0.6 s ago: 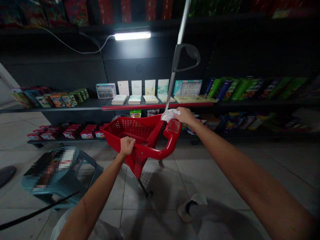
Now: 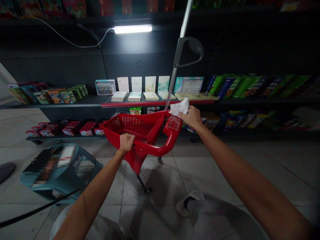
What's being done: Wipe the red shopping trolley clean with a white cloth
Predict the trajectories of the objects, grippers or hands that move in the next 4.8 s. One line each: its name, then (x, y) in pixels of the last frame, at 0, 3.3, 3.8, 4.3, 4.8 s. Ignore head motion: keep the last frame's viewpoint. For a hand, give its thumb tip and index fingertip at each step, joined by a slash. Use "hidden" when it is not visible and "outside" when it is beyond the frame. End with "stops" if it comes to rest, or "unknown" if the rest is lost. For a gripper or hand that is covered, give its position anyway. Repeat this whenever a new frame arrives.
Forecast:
white cloth: (180, 107) (158, 140) (180, 130) (174, 119) (170, 114)
right hand: (180, 114)/(182, 113) (157, 149)/(156, 145) (181, 126)/(178, 122) (173, 116)/(171, 114) (171, 112)/(170, 111)

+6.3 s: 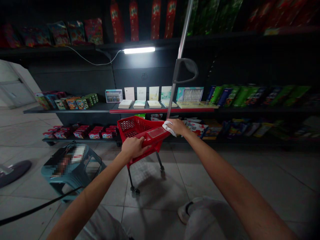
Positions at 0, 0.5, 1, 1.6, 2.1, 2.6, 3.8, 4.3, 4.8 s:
red shopping trolley: (142, 135) (138, 140) (138, 139) (135, 140) (136, 140) (139, 140) (145, 140) (140, 141) (141, 142)
white cloth: (169, 127) (163, 134) (154, 135) (154, 140) (150, 144) (161, 112) (131, 143) (145, 146) (166, 146)
left hand: (150, 146)/(142, 143) (128, 145)/(122, 146) (133, 135)/(132, 131) (144, 136)/(142, 138) (137, 138)/(136, 142) (127, 138)/(129, 142) (124, 135)/(121, 140) (114, 132)/(112, 136) (111, 130)/(109, 134)
right hand: (167, 123)/(166, 124) (163, 130)/(160, 130) (156, 130)/(155, 132) (155, 136)/(152, 137) (152, 141)/(148, 141) (165, 111)/(163, 104) (134, 144)/(129, 137) (151, 146)/(145, 140) (170, 147)/(165, 141)

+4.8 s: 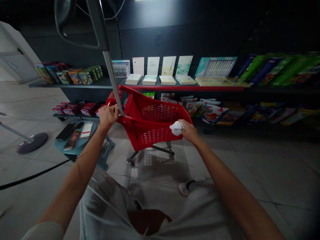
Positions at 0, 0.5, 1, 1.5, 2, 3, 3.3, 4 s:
white cloth: (177, 128) (181, 130) (181, 131) (177, 132) (176, 130) (171, 129) (168, 129) (160, 129)
left hand: (116, 106)/(114, 112) (112, 105)/(111, 112) (112, 105)/(110, 113) (112, 111)/(115, 112) (134, 121)/(136, 116) (140, 118)/(135, 123) stops
right hand: (181, 129)/(177, 122) (185, 131)/(182, 124) (184, 130)/(182, 124) (177, 132)/(179, 126) (175, 129)/(177, 127) (171, 125)/(171, 125) (166, 125)/(168, 123) (165, 130)/(159, 122)

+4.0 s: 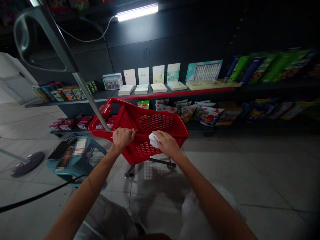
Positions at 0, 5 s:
red shopping trolley: (145, 133) (147, 126)
left hand: (133, 129)/(129, 134) (144, 126)/(138, 127)

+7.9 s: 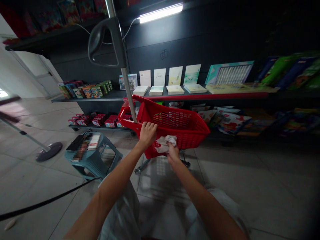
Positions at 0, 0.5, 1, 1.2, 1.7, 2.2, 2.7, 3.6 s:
red shopping trolley: (165, 128) (165, 128) (164, 129) (164, 129) (163, 128) (160, 129) stops
white cloth: hidden (185, 141) (181, 141) (180, 141) (180, 129) (178, 135) (190, 138) (178, 136)
left hand: (157, 131)/(157, 129) (157, 132)/(158, 129) (156, 132)/(156, 128) (156, 133)/(156, 129) (155, 132)/(156, 130) (154, 132)/(154, 131) (151, 134)/(151, 131) (153, 133)/(150, 131)

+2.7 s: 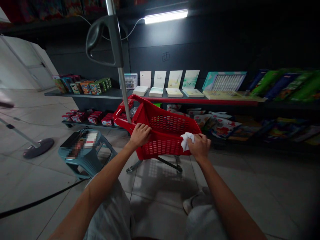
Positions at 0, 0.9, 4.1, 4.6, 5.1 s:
white cloth: (186, 141) (176, 138) hidden hidden (201, 142)
left hand: (150, 135)/(150, 132) (152, 134)/(149, 131) (158, 133)/(156, 132) (157, 133)/(157, 131) (154, 136)/(155, 132)
right hand: (189, 139)/(189, 138) (176, 140)/(176, 135) unknown

